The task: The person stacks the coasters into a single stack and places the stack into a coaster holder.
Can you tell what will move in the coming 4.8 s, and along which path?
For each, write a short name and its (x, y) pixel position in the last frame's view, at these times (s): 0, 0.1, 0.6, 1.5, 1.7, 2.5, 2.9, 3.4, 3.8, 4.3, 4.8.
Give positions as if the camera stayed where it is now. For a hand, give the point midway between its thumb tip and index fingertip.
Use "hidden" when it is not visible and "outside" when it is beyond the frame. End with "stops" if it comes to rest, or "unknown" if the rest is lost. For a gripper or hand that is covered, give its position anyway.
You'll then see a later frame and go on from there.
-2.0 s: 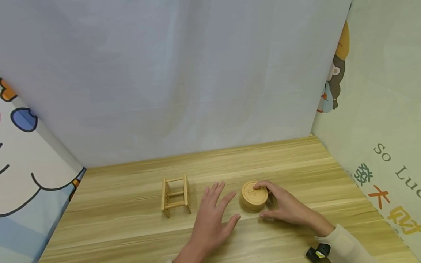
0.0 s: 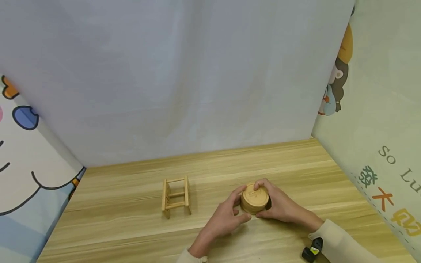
stack of round wooden coasters: (255, 199) (254, 198) (254, 198) (255, 199) (255, 200) (250, 200) (248, 199) (247, 193) (247, 190) (249, 191) (250, 193)
left hand: (245, 196) (245, 196) (244, 194) (243, 188) (242, 187) (235, 185) (232, 185) (229, 182) (230, 182) (231, 185) (232, 187)
right hand: (250, 198) (250, 198) (250, 198) (252, 200) (251, 200) (248, 200) (246, 197) (246, 190) (243, 186) stops

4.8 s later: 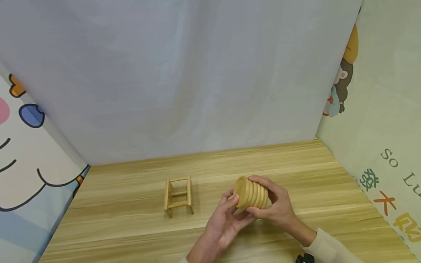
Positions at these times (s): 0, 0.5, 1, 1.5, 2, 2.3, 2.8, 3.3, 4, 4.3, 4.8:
stack of round wooden coasters: (251, 194) (246, 194) (239, 194) (230, 192) (225, 192) (221, 191) (216, 190) (209, 188) (195, 186) (189, 185) (181, 185)
left hand: (234, 187) (229, 188) (222, 186) (215, 186) (209, 188) (206, 184) (201, 184) (194, 182) (182, 181) (177, 180) (171, 180)
right hand: (244, 189) (238, 190) (232, 189) (224, 187) (218, 187) (214, 185) (209, 184) (202, 183) (189, 181) (182, 180) (176, 180)

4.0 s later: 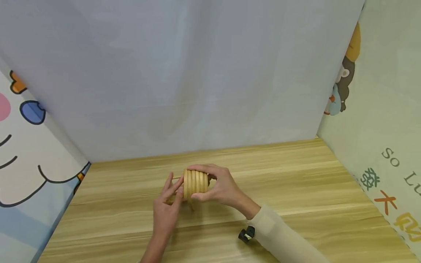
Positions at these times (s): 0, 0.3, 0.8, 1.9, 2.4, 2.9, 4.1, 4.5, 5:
stack of round wooden coasters: (195, 184) (189, 183) (181, 183) (173, 184) (172, 184) (171, 185) (174, 189) stops
left hand: (183, 179) (177, 178) (171, 178) (164, 179) (166, 180) stops
right hand: (189, 179) (183, 178) (176, 178) (167, 178) (167, 179) (166, 179) (168, 184) stops

